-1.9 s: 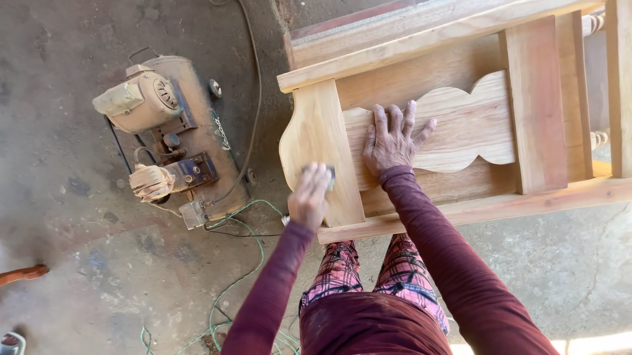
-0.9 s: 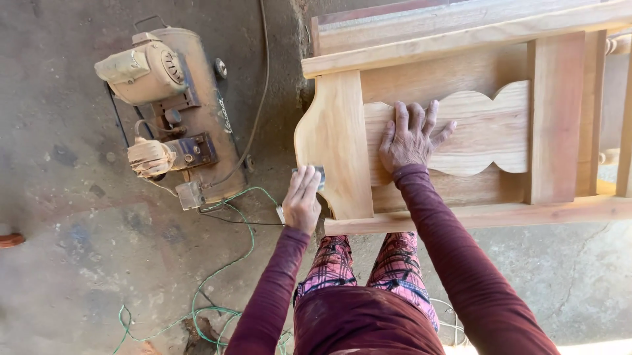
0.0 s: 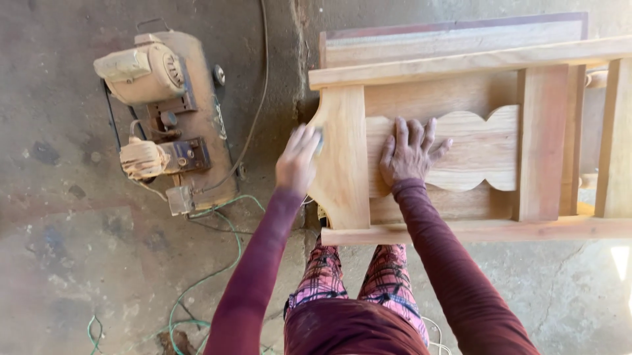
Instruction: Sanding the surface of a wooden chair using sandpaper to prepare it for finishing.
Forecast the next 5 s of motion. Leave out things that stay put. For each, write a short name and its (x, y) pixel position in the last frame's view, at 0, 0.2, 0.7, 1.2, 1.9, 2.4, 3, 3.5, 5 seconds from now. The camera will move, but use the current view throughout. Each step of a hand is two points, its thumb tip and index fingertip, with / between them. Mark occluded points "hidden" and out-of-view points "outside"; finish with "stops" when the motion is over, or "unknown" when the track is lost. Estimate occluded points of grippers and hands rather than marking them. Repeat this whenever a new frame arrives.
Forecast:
small folded piece of dark sandpaper: (316, 140) (310, 156) (329, 211) (329, 193) (329, 167) (353, 152) (459, 160) (487, 167) (442, 75)
left hand: (311, 148)/(317, 136) (307, 159)/(310, 150) (322, 223)/(330, 210) (271, 229)/(270, 216) (330, 173)/(331, 163) (347, 165)/(360, 149) (446, 167)/(460, 153) (477, 178)/(484, 164) (437, 88)/(446, 70)
right hand: (390, 138)/(400, 120) (391, 139)/(399, 121) (374, 161)/(386, 131) (297, 169)/(291, 132) (350, 208)/(358, 177) (441, 224)/(453, 198) (516, 231)/(517, 202) (540, 217)/(539, 191) (504, 129)/(538, 97)

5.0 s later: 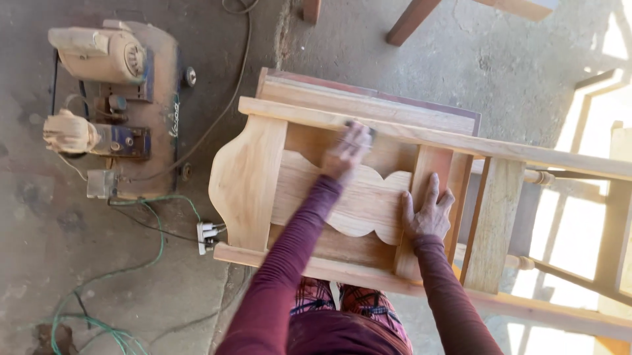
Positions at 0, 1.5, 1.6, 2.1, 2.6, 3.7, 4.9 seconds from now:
small folded piece of dark sandpaper: (365, 133) (377, 125) (348, 119) (431, 139) (429, 137) (404, 119) (391, 121)
left hand: (360, 143)/(368, 130) (372, 130)/(377, 119) (342, 131)/(348, 113) (424, 150)/(435, 137) (427, 144)/(434, 137) (406, 126)/(412, 125) (396, 131)/(398, 124)
right hand: (405, 194)/(437, 174) (406, 193)/(438, 176) (407, 190)/(444, 172) (415, 190)/(462, 178) (510, 209)/(513, 204) (507, 207)/(511, 207) (513, 206)/(513, 206)

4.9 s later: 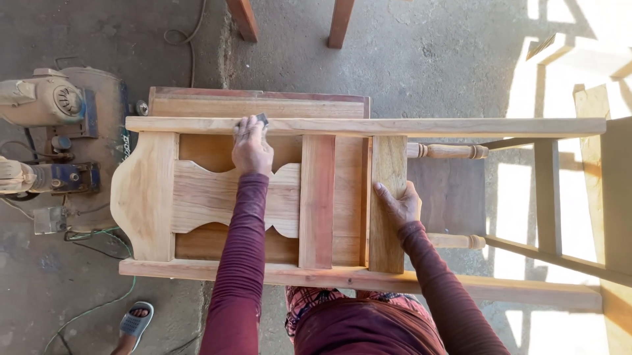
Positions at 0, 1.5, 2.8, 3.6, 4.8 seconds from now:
small folded piece of dark sandpaper: (259, 122) (434, 126) (415, 124) (514, 140) (486, 141)
left hand: (267, 131)/(268, 124) (427, 142)/(436, 124) (413, 139)/(424, 124) (504, 154)/(518, 139) (476, 158)/(485, 134)
right hand: (377, 186)/(390, 187) (376, 189)/(387, 188) (371, 190)/(378, 192) (599, 120)/(570, 120) (593, 120)/(579, 125)

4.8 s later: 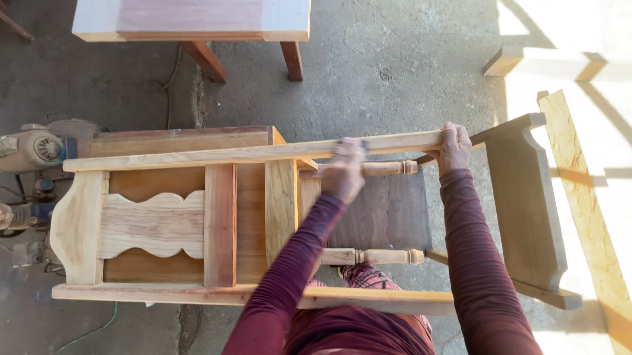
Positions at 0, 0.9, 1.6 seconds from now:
small folded piece of dark sandpaper: (358, 147) (256, 151) (298, 147)
left hand: (354, 163)/(356, 141) (259, 156)/(258, 150) (298, 153)/(300, 148)
right hand: (450, 122)/(443, 127) (437, 122)/(444, 125) (434, 121)/(439, 123)

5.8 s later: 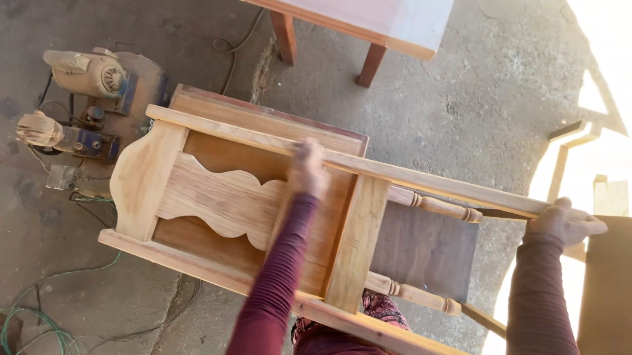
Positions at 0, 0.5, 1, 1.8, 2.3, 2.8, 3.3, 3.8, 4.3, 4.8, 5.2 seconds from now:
small folded piece of dark sandpaper: (312, 146) (336, 164) (416, 193) (486, 209) (388, 293) (436, 343) (435, 338) (429, 350) outside outside (483, 350)
left hand: (314, 152)/(312, 142) (343, 176)/(346, 166) (416, 211)/(426, 194) (474, 220)/(493, 209) (387, 304)/(388, 291) (437, 345)/(434, 339) (437, 342)/(432, 336) (434, 351)/(428, 344) outside outside (490, 350)/(481, 344)
right hand: (563, 205)/(588, 211) (553, 209)/(552, 210) (553, 207)/(546, 211) (559, 205)/(541, 209) (548, 223)/(542, 227) (522, 229)/(529, 215) (526, 243)/(535, 220) (530, 252)/(534, 230) (548, 251)/(542, 241) (559, 254)/(549, 245) (565, 220)/(555, 244)

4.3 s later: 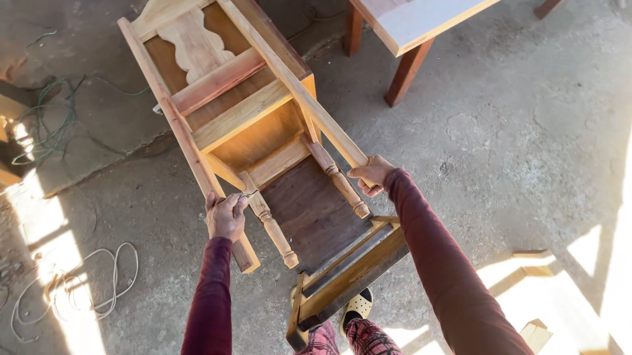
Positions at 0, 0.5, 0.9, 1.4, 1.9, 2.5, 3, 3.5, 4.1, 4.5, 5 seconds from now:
small folded piece of dark sandpaper: (247, 195) (246, 195) (254, 196) (410, 163) (413, 175) (419, 181) (420, 181) (425, 173) (394, 133) (339, 79) (328, 71)
left hand: (243, 198)/(244, 198) (245, 199)/(246, 198) (257, 199)/(257, 195) (408, 170)/(408, 159) (414, 180)/(412, 172) (418, 188)/(420, 178) (418, 191)/(419, 176) (425, 185)/(423, 166) (392, 144)/(389, 124) (347, 91)/(344, 84) (331, 80)/(330, 74)
right hand: (348, 174)/(356, 176) (351, 178)/(358, 181) (370, 154)/(360, 180) (393, 146)/(378, 166) (402, 152)/(382, 167) (407, 147)/(388, 170) (411, 147)/(390, 170) (419, 158)/(397, 172) (412, 158)/(401, 152) (396, 168)/(394, 156) (373, 154)/(371, 124)

